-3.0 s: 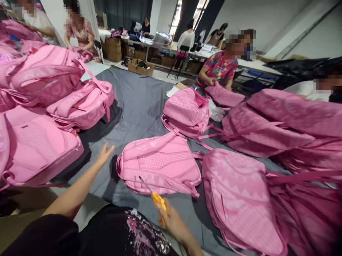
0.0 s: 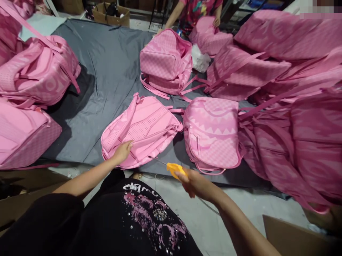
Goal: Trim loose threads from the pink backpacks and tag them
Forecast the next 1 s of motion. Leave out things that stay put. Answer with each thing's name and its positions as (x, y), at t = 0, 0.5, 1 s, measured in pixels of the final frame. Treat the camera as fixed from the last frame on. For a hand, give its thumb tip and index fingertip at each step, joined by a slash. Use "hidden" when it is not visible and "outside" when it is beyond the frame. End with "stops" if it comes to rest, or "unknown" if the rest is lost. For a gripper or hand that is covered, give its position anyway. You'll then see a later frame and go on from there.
pink patterned backpack: (142, 132) (143, 123) (146, 116)
yellow air blow gun: hidden (165, 167) (139, 153)
left hand: (169, 143)/(172, 141) (171, 142)/(175, 138) (151, 121)/(153, 123)

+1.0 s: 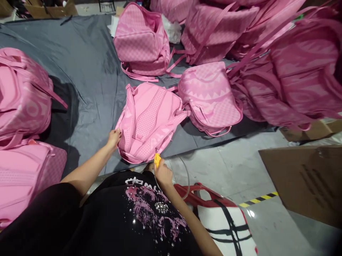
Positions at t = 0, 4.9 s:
pink patterned backpack: (150, 122) (141, 134)
yellow air blow gun: (157, 161) (155, 173)
left hand: (157, 125)/(159, 126) (170, 114)/(171, 116)
right hand: (193, 164)/(199, 163) (189, 160)/(190, 159)

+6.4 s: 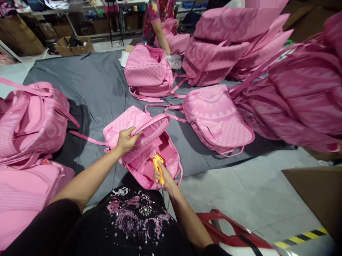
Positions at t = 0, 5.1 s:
pink patterned backpack: (142, 146) (235, 135)
pink patterned backpack: (29, 199) (153, 189)
left hand: (178, 132)/(175, 136) (149, 172)/(137, 177)

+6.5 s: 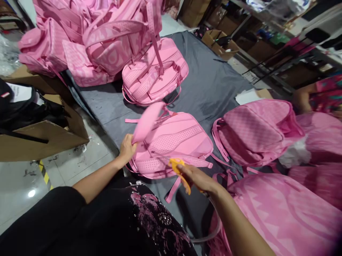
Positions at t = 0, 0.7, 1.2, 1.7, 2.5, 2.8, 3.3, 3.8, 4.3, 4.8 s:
pink patterned backpack: (171, 144) (164, 144) (166, 137) (169, 134) (175, 124) (176, 124) (183, 123) (185, 118) (189, 116) (202, 114)
yellow air blow gun: (179, 171) (199, 150) (213, 170) (190, 166) (164, 161) (164, 162) (170, 167) (161, 180) (157, 160) (175, 156)
left hand: (174, 142)/(170, 138) (184, 150)/(192, 142) (195, 169)/(201, 162) (202, 169)/(208, 162) (181, 138)/(183, 142) (185, 138)/(185, 141) (192, 133)/(197, 144) (192, 134)/(197, 143) (187, 164)/(197, 154) (215, 166)/(231, 158)
right hand: (216, 160)/(214, 169) (225, 154)/(229, 161) (253, 182)/(249, 190) unknown

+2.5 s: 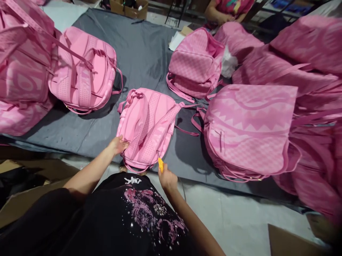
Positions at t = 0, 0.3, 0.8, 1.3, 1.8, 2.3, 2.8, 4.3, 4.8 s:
pink patterned backpack: (147, 128) (147, 128) (152, 123) (150, 118) (151, 114) (158, 104) (155, 117) (162, 127) (154, 129)
yellow air blow gun: (161, 165) (162, 166) (170, 165) (169, 181) (154, 169) (165, 154) hidden (161, 172) (181, 151)
left hand: (160, 135)/(164, 137) (163, 133)/(165, 136) (164, 126)/(175, 131) (165, 125)/(174, 130) (178, 152)/(179, 139) (198, 137)/(203, 121) (178, 164)/(181, 161) (199, 126)/(192, 129) (192, 117)/(187, 124)
right hand: (197, 167)/(201, 168) (197, 167)/(201, 167) (204, 168)/(207, 170) (204, 187)/(204, 188) (188, 182)/(189, 184) (196, 174)/(195, 172) unknown

